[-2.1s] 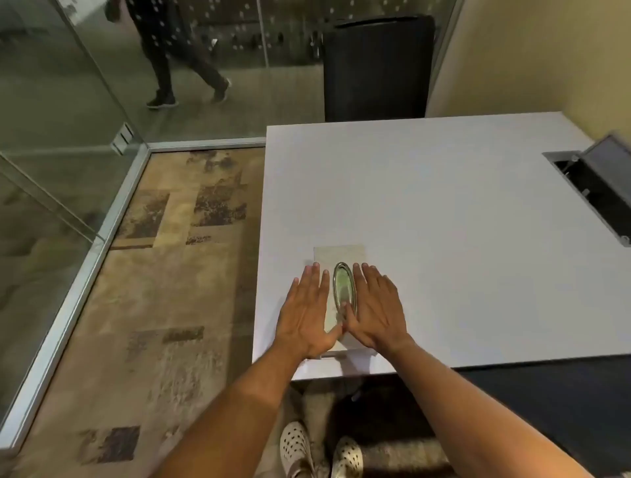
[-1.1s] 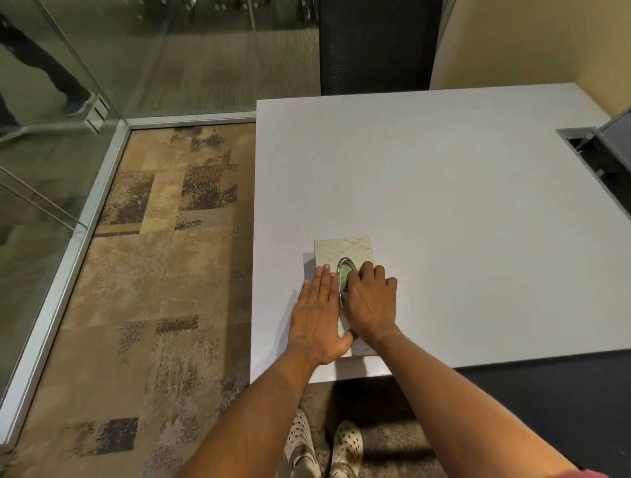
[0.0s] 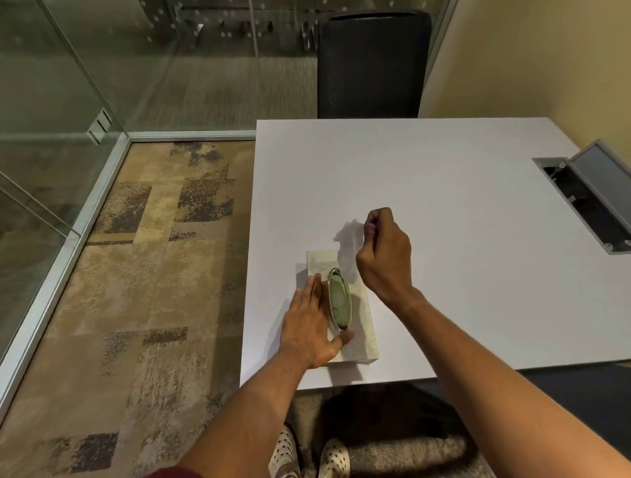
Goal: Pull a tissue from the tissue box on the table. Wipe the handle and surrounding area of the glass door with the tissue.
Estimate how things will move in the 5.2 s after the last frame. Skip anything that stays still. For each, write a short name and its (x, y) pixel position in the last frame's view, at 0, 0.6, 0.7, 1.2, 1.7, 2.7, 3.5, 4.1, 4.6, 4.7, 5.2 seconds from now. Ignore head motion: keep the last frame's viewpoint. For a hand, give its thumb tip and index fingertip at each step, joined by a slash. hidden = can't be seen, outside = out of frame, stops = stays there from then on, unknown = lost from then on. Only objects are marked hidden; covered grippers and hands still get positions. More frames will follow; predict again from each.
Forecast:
white tissue: (353, 246) (358, 275) (357, 278) (339, 239) (271, 241) outside hidden hidden hidden hidden hidden
left hand: (355, 330)/(326, 276) (352, 331)/(324, 281) (348, 331)/(320, 280) (318, 305)/(284, 254) (240, 294)/(179, 240) unknown
right hand: (372, 229)/(369, 229) (382, 235)/(372, 243) (376, 235)/(359, 250) (353, 243)/(338, 244) (268, 263)/(263, 233) unknown

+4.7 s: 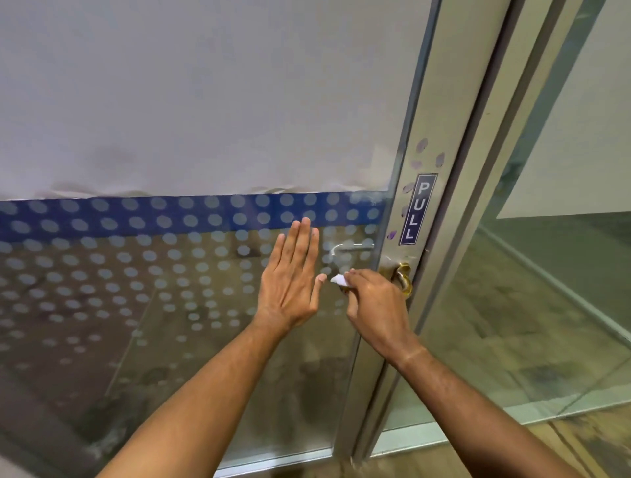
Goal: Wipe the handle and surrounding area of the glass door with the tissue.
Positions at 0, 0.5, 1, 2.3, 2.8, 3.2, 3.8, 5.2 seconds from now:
white tissue: (341, 281) (342, 281) (337, 282) (366, 295) (383, 294) (390, 284) (409, 285) (397, 268)
left hand: (322, 271)/(311, 225) (328, 255)/(311, 213) (332, 242)/(317, 204) (332, 240)/(317, 204) (329, 239)/(313, 202) (331, 240)/(316, 204) (334, 241)/(317, 204) (336, 235)/(317, 196)
right hand: (355, 294)/(344, 281) (345, 298)/(342, 283) (350, 309)/(342, 283) (381, 297)/(373, 283) (409, 299)/(389, 283) (412, 309)/(399, 280) (404, 301)/(402, 278) (398, 272)/(397, 262)

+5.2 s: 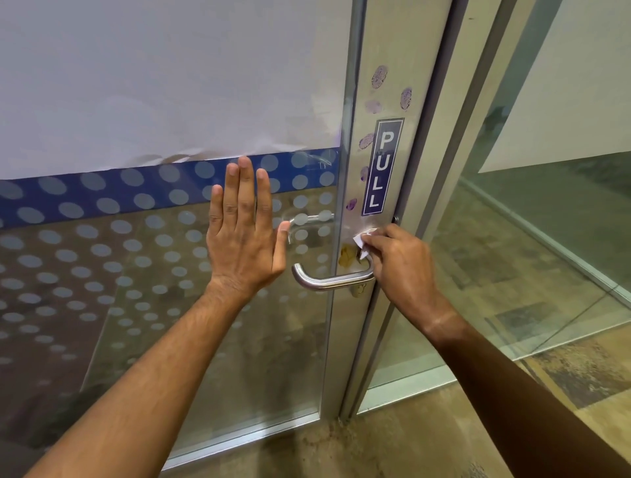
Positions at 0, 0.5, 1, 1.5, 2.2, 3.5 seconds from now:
white tissue: (363, 243) (377, 245) (365, 240) (377, 247) (396, 259) (375, 271)
right hand: (365, 249)/(362, 237) (376, 239)/(379, 231) (368, 251)/(365, 239) (362, 265)/(363, 255) (394, 255)/(387, 246) (372, 279)/(385, 264)

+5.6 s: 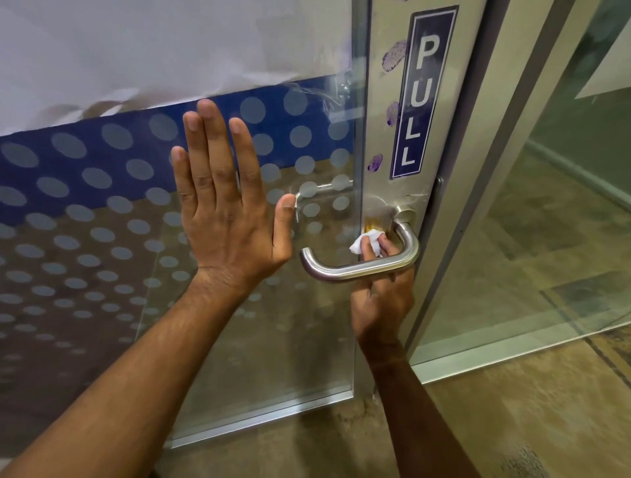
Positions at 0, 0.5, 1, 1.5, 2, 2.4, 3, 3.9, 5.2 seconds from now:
white tissue: hidden (367, 229) (363, 236) (363, 249) (368, 239) (372, 247) (378, 248) (418, 196) (378, 225)

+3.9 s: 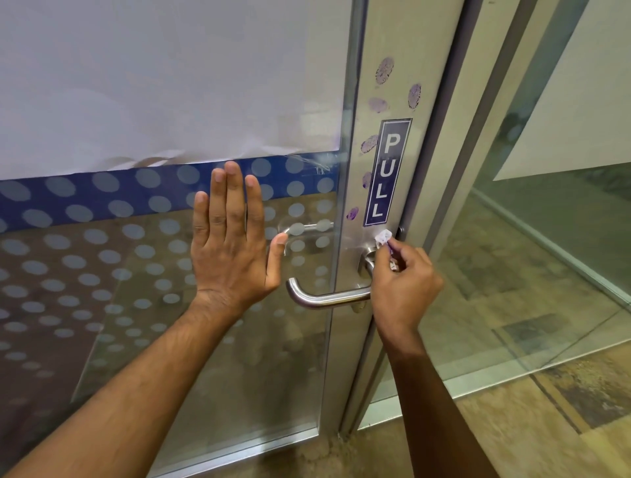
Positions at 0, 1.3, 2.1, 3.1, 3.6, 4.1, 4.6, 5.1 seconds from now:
white tissue: (385, 240) (352, 262) hidden (361, 267) (369, 270) (362, 261) (355, 299) (369, 266)
left hand: (277, 219)/(234, 168) (280, 221)/(235, 168) (279, 222)/(235, 167) (286, 225)/(249, 159) (290, 224)/(251, 159) stops
right hand: (384, 243)/(387, 236) (354, 263)/(355, 248) (340, 261)/(340, 267) (352, 261)/(364, 263) (356, 257)/(364, 252) (356, 242)/(362, 248) (350, 324)/(352, 313) (376, 248)/(376, 246)

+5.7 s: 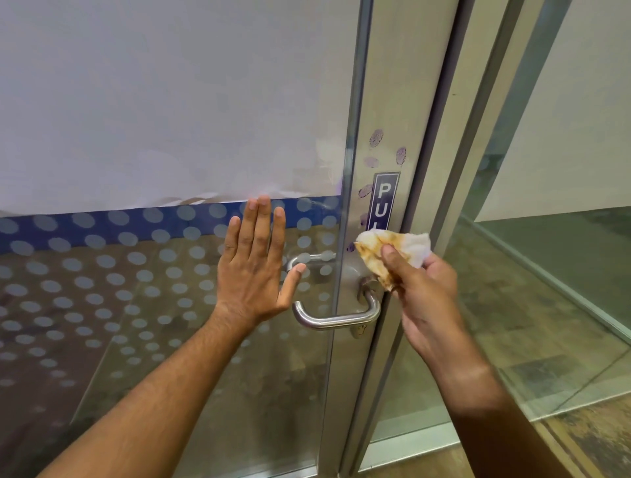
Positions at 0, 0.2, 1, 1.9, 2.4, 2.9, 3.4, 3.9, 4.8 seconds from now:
white tissue: (391, 253) (414, 228) (406, 158) (408, 166) (396, 150) (404, 147) (404, 145) (397, 148) (379, 205)
right hand: (386, 243)/(387, 239) (409, 221)/(416, 216) (410, 179)/(418, 142) (411, 160)/(407, 141) (403, 161)/(409, 138) (391, 185)/(409, 139) (385, 183)/(398, 126) (383, 188)/(383, 133) (391, 230)/(379, 185)

